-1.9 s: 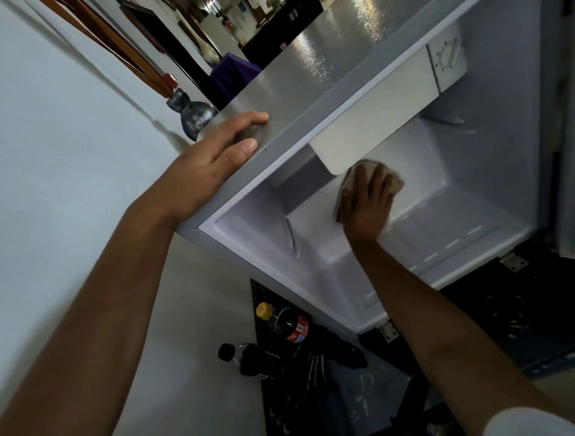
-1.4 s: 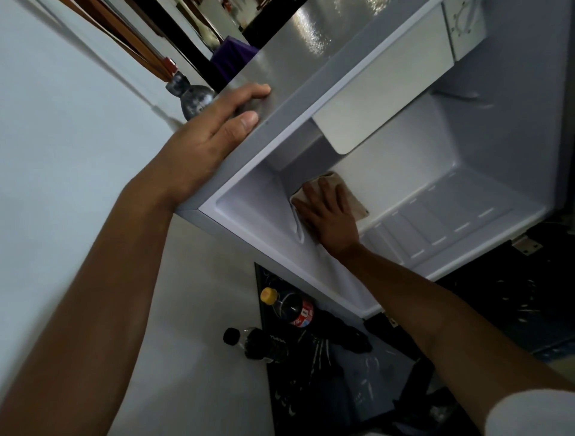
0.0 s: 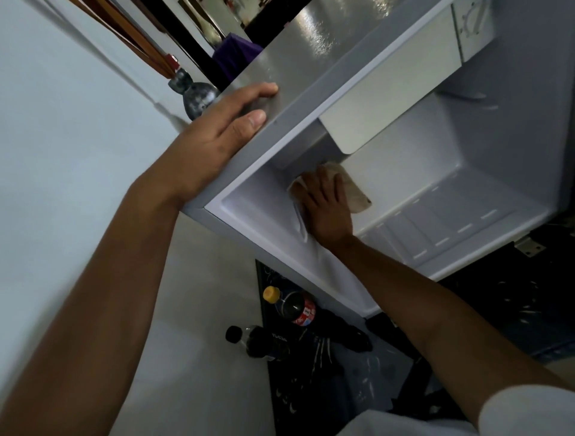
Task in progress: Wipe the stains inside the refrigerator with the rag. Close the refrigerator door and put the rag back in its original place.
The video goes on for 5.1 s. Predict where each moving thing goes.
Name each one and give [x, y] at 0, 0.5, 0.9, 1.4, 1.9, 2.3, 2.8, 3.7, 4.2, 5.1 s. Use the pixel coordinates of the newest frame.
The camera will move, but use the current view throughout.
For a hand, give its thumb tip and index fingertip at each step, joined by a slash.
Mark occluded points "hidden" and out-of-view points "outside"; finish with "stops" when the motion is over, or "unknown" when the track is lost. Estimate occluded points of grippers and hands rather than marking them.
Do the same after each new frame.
beige rag: [332, 189] [336, 183] [359, 181] [363, 197] [393, 259] [397, 248] hidden hidden hidden hidden
left hand: [257, 113]/[273, 86] [258, 115]/[274, 89] [258, 113]/[273, 86] [259, 115]/[275, 87] [278, 174]/[272, 123] [362, 270]/[337, 213] unknown
right hand: [306, 201]/[299, 182] [313, 195]/[301, 187] [343, 193]/[347, 167] [366, 205]/[373, 179] [388, 246]/[397, 223] [408, 210]/[422, 188] unknown

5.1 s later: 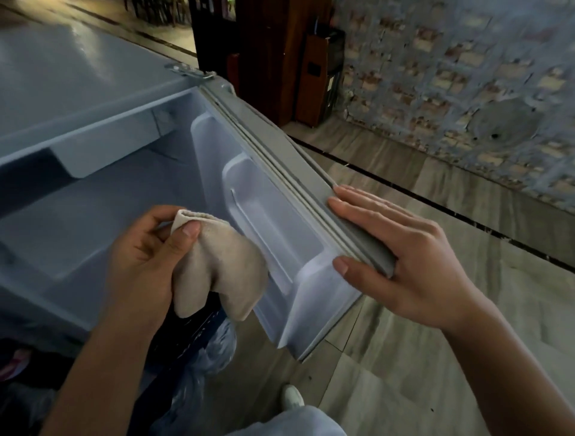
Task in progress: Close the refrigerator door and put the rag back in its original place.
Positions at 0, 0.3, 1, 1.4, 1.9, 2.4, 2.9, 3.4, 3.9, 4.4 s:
beige rag: [218, 263] [136, 288] outside outside outside [207, 259] [344, 237] [375, 254] [382, 215] [325, 166]
gray mini refrigerator door: [279, 225] [246, 228] [174, 193] [162, 188] [175, 218] stops
left hand: [191, 223]/[192, 216] [96, 251]/[104, 249] outside outside outside [190, 227]/[184, 199] [330, 209]/[337, 196] [360, 237]/[365, 223] [368, 206]/[371, 201] [306, 163]/[308, 155]
right hand: [335, 255]/[337, 198] [225, 338]/[213, 258] outside outside outside [224, 270]/[218, 254] [357, 251]/[358, 231] [393, 261]/[400, 252] [399, 222]/[405, 214] [337, 169]/[341, 161]

